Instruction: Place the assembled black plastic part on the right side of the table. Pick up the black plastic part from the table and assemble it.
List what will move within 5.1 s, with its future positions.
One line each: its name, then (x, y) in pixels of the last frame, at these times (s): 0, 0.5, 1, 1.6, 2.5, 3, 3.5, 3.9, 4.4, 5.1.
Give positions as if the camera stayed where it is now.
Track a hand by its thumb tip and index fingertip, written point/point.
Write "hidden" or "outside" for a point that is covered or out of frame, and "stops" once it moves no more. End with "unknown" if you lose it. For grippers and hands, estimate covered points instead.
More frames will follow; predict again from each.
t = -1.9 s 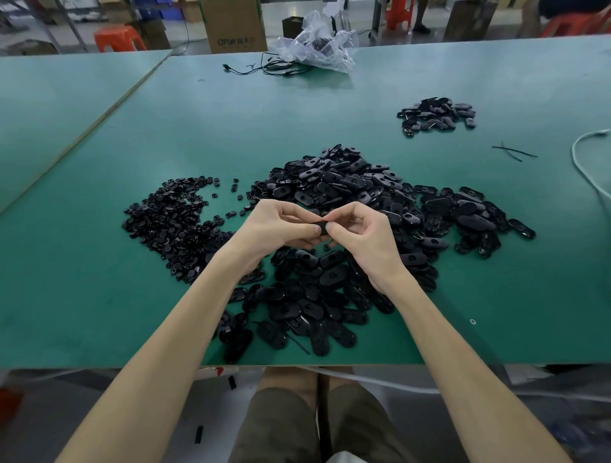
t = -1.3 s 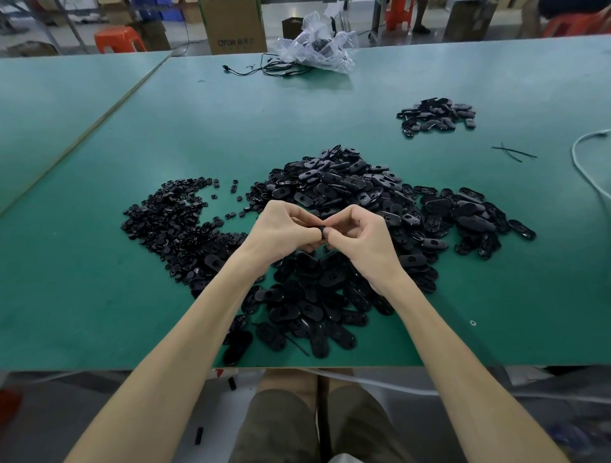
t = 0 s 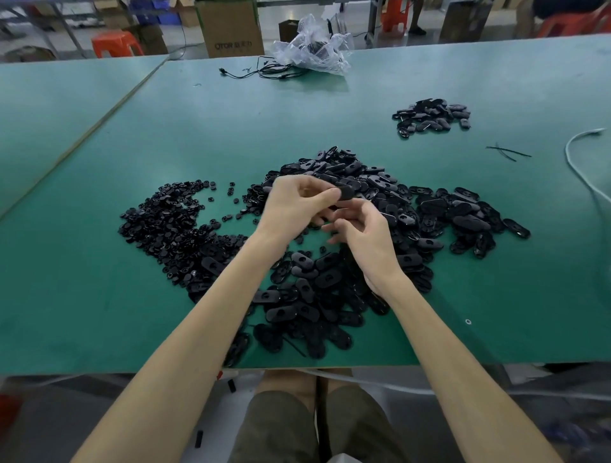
black oval plastic shell: (343, 192) (444, 193) (451, 220) stops
left hand: (336, 195)/(333, 196) (435, 190)/(425, 183) (333, 192)/(342, 178) (294, 237)/(291, 232) (283, 216)/(279, 222) (309, 220)/(304, 219) (305, 225)/(301, 222) (305, 228)/(302, 225) (302, 226)/(303, 224) (309, 228)/(308, 218)
right hand: (338, 223)/(335, 208) (348, 220)/(333, 219) (329, 232)/(324, 222) (294, 266)/(298, 248) (314, 234)/(314, 225) (330, 221)/(325, 216) (331, 218)/(322, 215) (329, 229)/(329, 216) (335, 226)/(331, 218) (333, 227)/(332, 220)

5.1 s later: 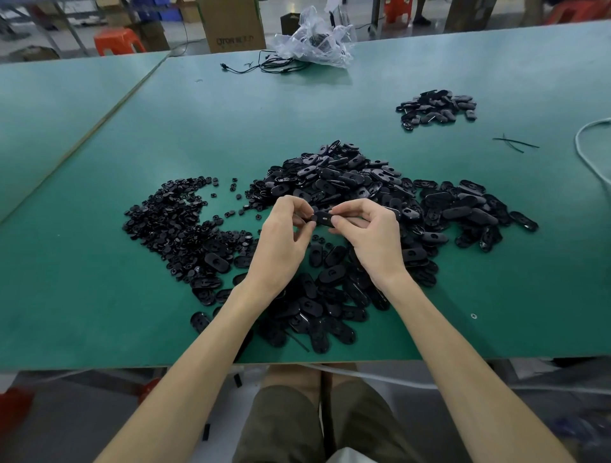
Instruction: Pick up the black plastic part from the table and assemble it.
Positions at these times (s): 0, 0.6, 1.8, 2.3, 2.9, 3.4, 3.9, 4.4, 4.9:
black oval plastic shell: (324, 219) (324, 222) (319, 224) (314, 216) (312, 213) (318, 216) (316, 219) (312, 222) (311, 222)
left hand: (311, 223)/(310, 213) (313, 228)/(314, 226) (313, 221)/(316, 211) (317, 218)/(309, 211) (314, 216)/(309, 212) (312, 221)/(325, 201) (312, 224)/(323, 207) stops
right hand: (336, 221)/(335, 214) (334, 222)/(330, 216) (323, 226)/(325, 215) (329, 223)/(331, 206) (326, 219)/(320, 210) (323, 218)/(332, 205) (324, 220)/(328, 208) (321, 226)/(327, 214) (322, 226)/(326, 215)

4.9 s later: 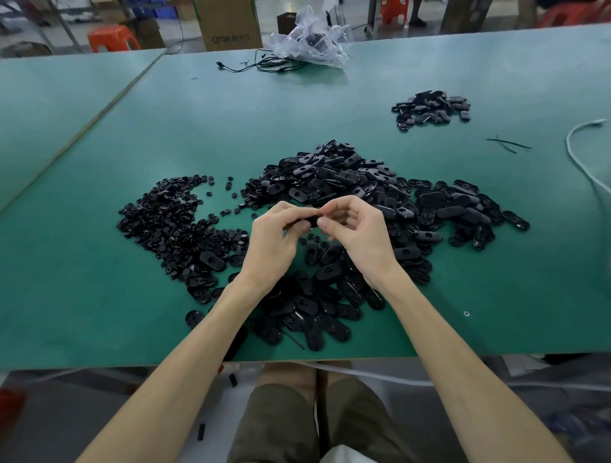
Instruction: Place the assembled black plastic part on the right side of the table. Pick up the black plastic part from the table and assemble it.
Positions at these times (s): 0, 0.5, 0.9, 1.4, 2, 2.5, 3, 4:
black oval plastic shell: (307, 221) (314, 210) (411, 178) hidden hidden hidden hidden hidden
black oval plastic shell: hidden hidden hidden hidden hidden (316, 232) (315, 213) (324, 211)
left hand: (304, 226)/(319, 210) (308, 211)/(321, 199) (404, 179)/(406, 171) (359, 167)/(376, 160) (291, 223)/(288, 215) (292, 225)/(294, 221) (300, 206)/(306, 209) (304, 217)/(307, 210)
right hand: (318, 224)/(322, 213) (328, 218)/(330, 205) (336, 224)/(330, 223) (330, 227)/(327, 227) (292, 258)/(303, 234) (308, 243)/(311, 220) (323, 216)/(323, 212) (333, 212)/(331, 205)

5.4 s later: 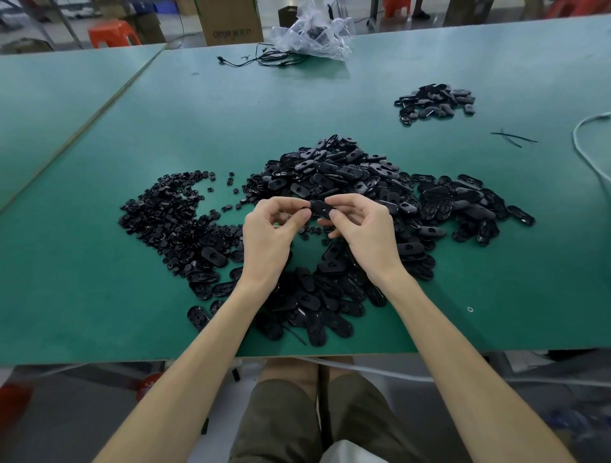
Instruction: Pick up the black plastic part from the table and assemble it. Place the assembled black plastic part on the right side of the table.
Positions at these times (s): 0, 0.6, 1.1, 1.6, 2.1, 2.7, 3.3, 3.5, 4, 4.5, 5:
black oval plastic shell: (321, 208) (317, 209) (313, 209) (314, 212) (308, 207) (313, 212) (307, 218) (309, 214) (310, 215) (368, 175) hidden
left hand: (308, 212)/(307, 205) (312, 217)/(312, 212) (313, 216)/(312, 216) (313, 214)/(303, 215) (309, 210)/(303, 207) (309, 218)/(321, 197) (306, 222)/(320, 204) (311, 221)/(318, 203) (310, 220)/(319, 205) (360, 180)/(368, 171) (405, 164)/(409, 156)
right hand: (335, 214)/(328, 204) (327, 216)/(326, 206) (325, 215)/(319, 203) (324, 217)/(316, 205) (321, 217)/(319, 208) (324, 214)/(326, 209) (317, 221)/(321, 220) (321, 215)/(324, 212) (321, 215)/(325, 213) (329, 219)/(328, 221) (345, 211)/(335, 205)

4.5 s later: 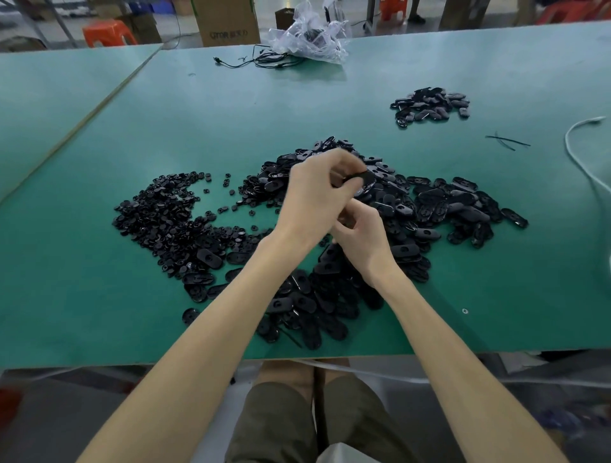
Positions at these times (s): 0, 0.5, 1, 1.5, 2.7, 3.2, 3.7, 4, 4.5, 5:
left hand: (354, 183)/(362, 174) (399, 168)/(403, 160) (274, 221)/(280, 216) (275, 250)/(271, 234) (286, 231)/(282, 234) (289, 254)/(287, 244) (286, 241)/(281, 240) (293, 215)/(292, 213) (297, 214)/(293, 203) (304, 215)/(297, 207)
right hand: (324, 221)/(323, 223) (340, 214)/(329, 208) (287, 265)/(290, 243) (289, 261)/(289, 242) (310, 220)/(310, 228) (310, 221)/(309, 229) (311, 222)/(311, 228) (316, 216)/(315, 222) (312, 221)/(317, 228) (311, 226)/(317, 233)

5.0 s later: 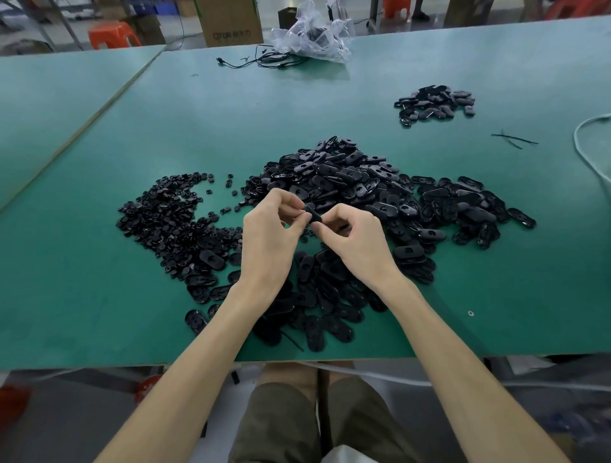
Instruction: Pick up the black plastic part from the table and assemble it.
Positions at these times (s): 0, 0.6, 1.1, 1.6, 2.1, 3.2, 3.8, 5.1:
left hand: (308, 215)/(301, 208) (305, 218)/(300, 209) (303, 219)/(303, 213) (306, 223)/(299, 213) (301, 220)/(295, 211) (307, 224)/(302, 211) stops
right hand: (314, 227)/(321, 233) (311, 228)/(319, 236) (311, 229)/(318, 237) (310, 230)/(320, 237) (310, 227)/(317, 236) (312, 229)/(320, 236) (314, 229)/(315, 233) (315, 221)/(310, 227)

